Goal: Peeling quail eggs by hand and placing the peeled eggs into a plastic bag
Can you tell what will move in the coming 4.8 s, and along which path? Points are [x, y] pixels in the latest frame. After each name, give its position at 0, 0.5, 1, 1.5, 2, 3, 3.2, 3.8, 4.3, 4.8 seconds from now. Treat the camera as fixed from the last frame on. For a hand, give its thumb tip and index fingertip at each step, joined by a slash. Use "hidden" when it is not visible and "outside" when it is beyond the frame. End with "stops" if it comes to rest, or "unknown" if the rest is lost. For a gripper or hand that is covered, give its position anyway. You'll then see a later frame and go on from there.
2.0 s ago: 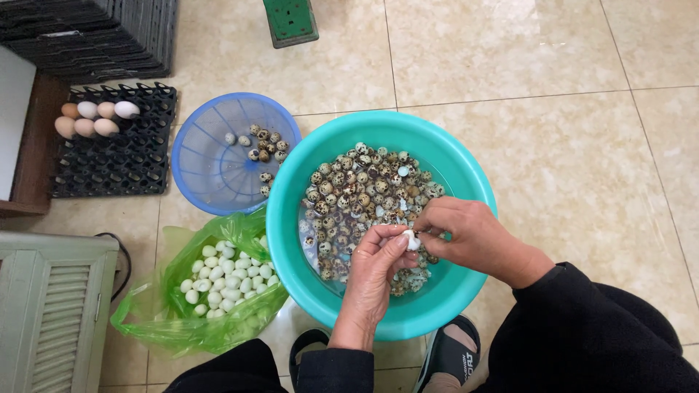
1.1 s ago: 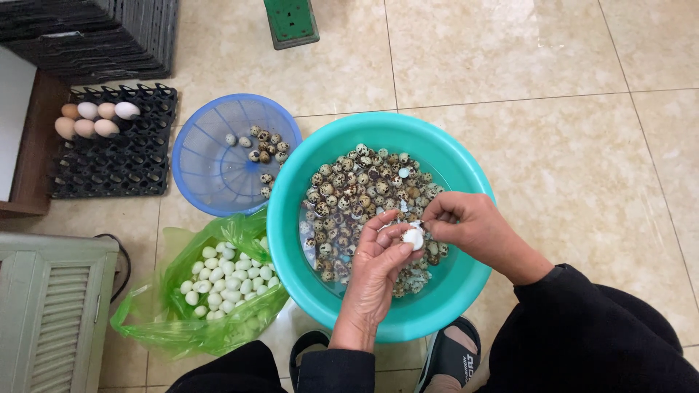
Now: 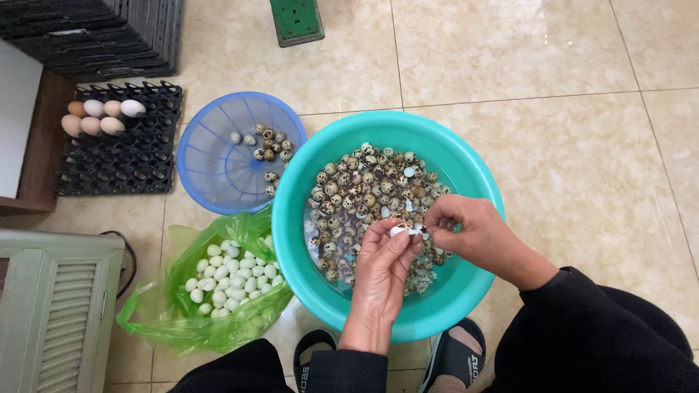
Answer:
left hand: [400, 234]/[395, 221] [373, 225]/[381, 213] [386, 227]/[391, 215] [397, 230]/[393, 220] [406, 233]/[399, 222] [391, 236]/[388, 229] [383, 232]/[382, 225] [381, 231]/[386, 225] [393, 232]/[394, 229] [400, 235]/[396, 230]
right hand: [434, 236]/[431, 233] [449, 221]/[446, 217] [417, 223]/[414, 222] [415, 223]/[415, 229] [418, 223]/[426, 233] [451, 213]/[448, 212] [453, 211]/[448, 207] [428, 221]/[424, 220] [415, 235]/[415, 232] [418, 228]/[424, 236]

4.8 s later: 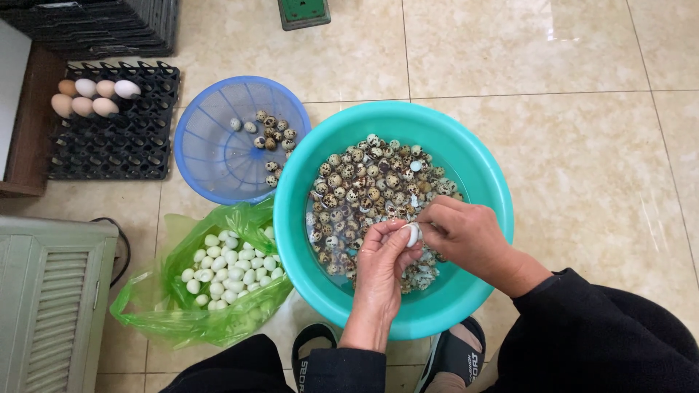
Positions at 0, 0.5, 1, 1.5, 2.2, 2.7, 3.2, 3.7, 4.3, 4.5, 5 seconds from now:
partly peeled quail egg: [411, 234] [389, 235] [387, 243] [386, 251] [347, 246] [220, 289] hidden hidden hidden hidden hidden
quail egg: hidden hidden hidden hidden hidden hidden [371, 247] [390, 241] [424, 230] stops
left hand: [407, 229]/[402, 223] [377, 230]/[385, 228] [382, 264]/[386, 266] [378, 245]/[390, 239] [359, 249]/[352, 242] [232, 282]/[206, 281] [359, 243]/[344, 235] [410, 232]/[404, 229] [418, 232]/[411, 225] [419, 230]/[410, 222] [426, 238]/[412, 223]
right hand: [426, 222]/[432, 230] [429, 240]/[437, 242] [430, 259]/[429, 261] [426, 235]/[425, 243] [407, 268]/[403, 264] [364, 271]/[360, 272] [372, 256]/[371, 242] [416, 254]/[410, 236] [438, 225]/[429, 214] [437, 223]/[433, 215] [435, 227]/[446, 233]

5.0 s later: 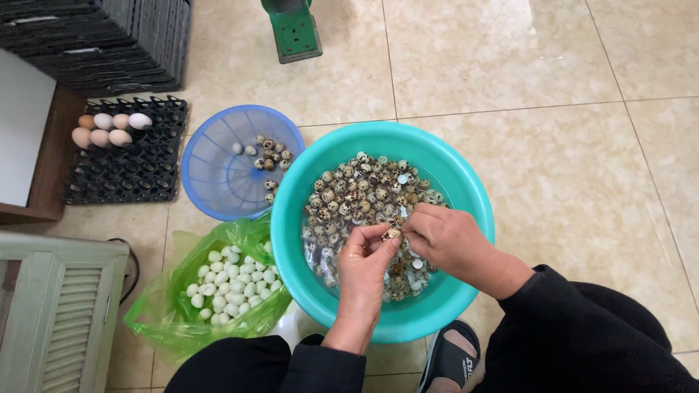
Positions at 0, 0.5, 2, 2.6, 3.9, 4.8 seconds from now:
quail egg: [392, 235] [402, 238] [403, 240] [399, 238] [410, 241] [403, 240]
left hand: [400, 242]/[387, 230] [403, 248]/[398, 232] [408, 254]/[400, 233] [407, 255]/[399, 229] [412, 259]/[403, 234] [410, 258]/[403, 234]
right hand: [406, 232]/[416, 237] [424, 238]/[421, 231] [425, 233]/[421, 229] [418, 241]/[419, 243] [438, 239]/[431, 238] [422, 243]/[419, 240]

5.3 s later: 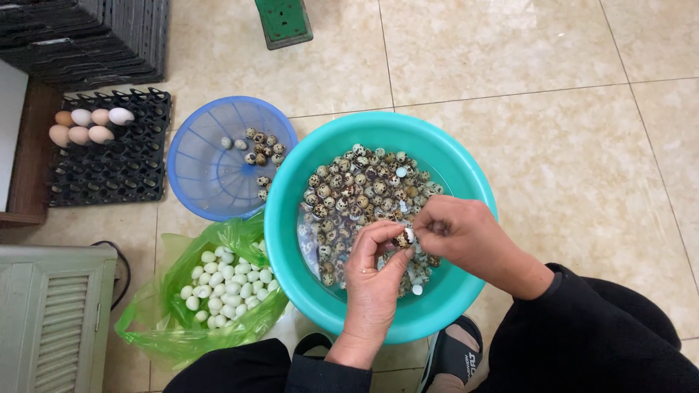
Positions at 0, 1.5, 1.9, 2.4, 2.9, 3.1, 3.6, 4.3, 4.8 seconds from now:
left hand: [411, 256]/[405, 234] [407, 252]/[397, 222] [402, 247]/[394, 221] [411, 256]/[400, 228] [411, 258]/[406, 230] [411, 258]/[407, 231] [410, 257]/[398, 229] [411, 256]/[396, 234] [411, 256]/[397, 240]
right hand: [425, 238]/[423, 235] [429, 241]/[430, 241] [432, 227]/[442, 230] [421, 237]/[415, 233] [422, 240]/[418, 236] [426, 238]/[423, 235] [427, 233]/[423, 226] [416, 245]/[413, 240] [415, 248]/[416, 241]

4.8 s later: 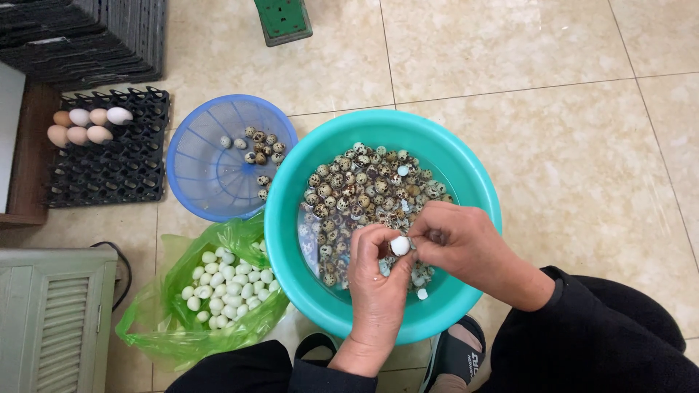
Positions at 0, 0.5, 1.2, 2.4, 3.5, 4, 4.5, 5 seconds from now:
left hand: [414, 257]/[399, 241] [417, 261]/[403, 217] [409, 254]/[394, 223] [420, 258]/[405, 235] [420, 258]/[401, 241] [417, 262]/[402, 226] [425, 266]/[409, 242] [431, 267]/[412, 252]
right hand: [418, 249]/[418, 243] [435, 229]/[430, 227] [426, 238]/[424, 238] [427, 244]/[429, 241] [426, 249]/[426, 242] [431, 230]/[446, 234] [429, 251]/[427, 248] [431, 251]/[428, 248]

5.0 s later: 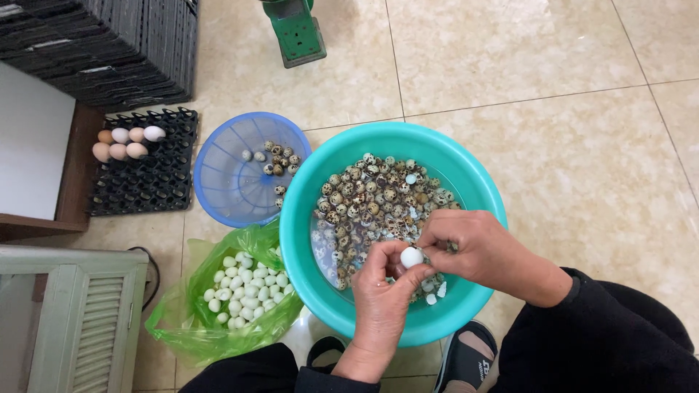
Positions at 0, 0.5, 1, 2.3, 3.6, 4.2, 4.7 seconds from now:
quail egg: [412, 257] [410, 251] [413, 251] [405, 249] [387, 246] [395, 250] [399, 252]
left hand: [431, 272]/[413, 257] [417, 265]/[413, 237] [422, 269]/[415, 236] [410, 258]/[402, 242] [380, 249]/[370, 228] [384, 249]/[391, 244] [389, 253]/[390, 251]
right hand: [430, 255]/[427, 253] [441, 242]/[435, 239] [428, 252]/[420, 242] [437, 235]/[432, 234] [460, 207]/[454, 202] [413, 254]/[406, 240] [410, 253]/[409, 243]

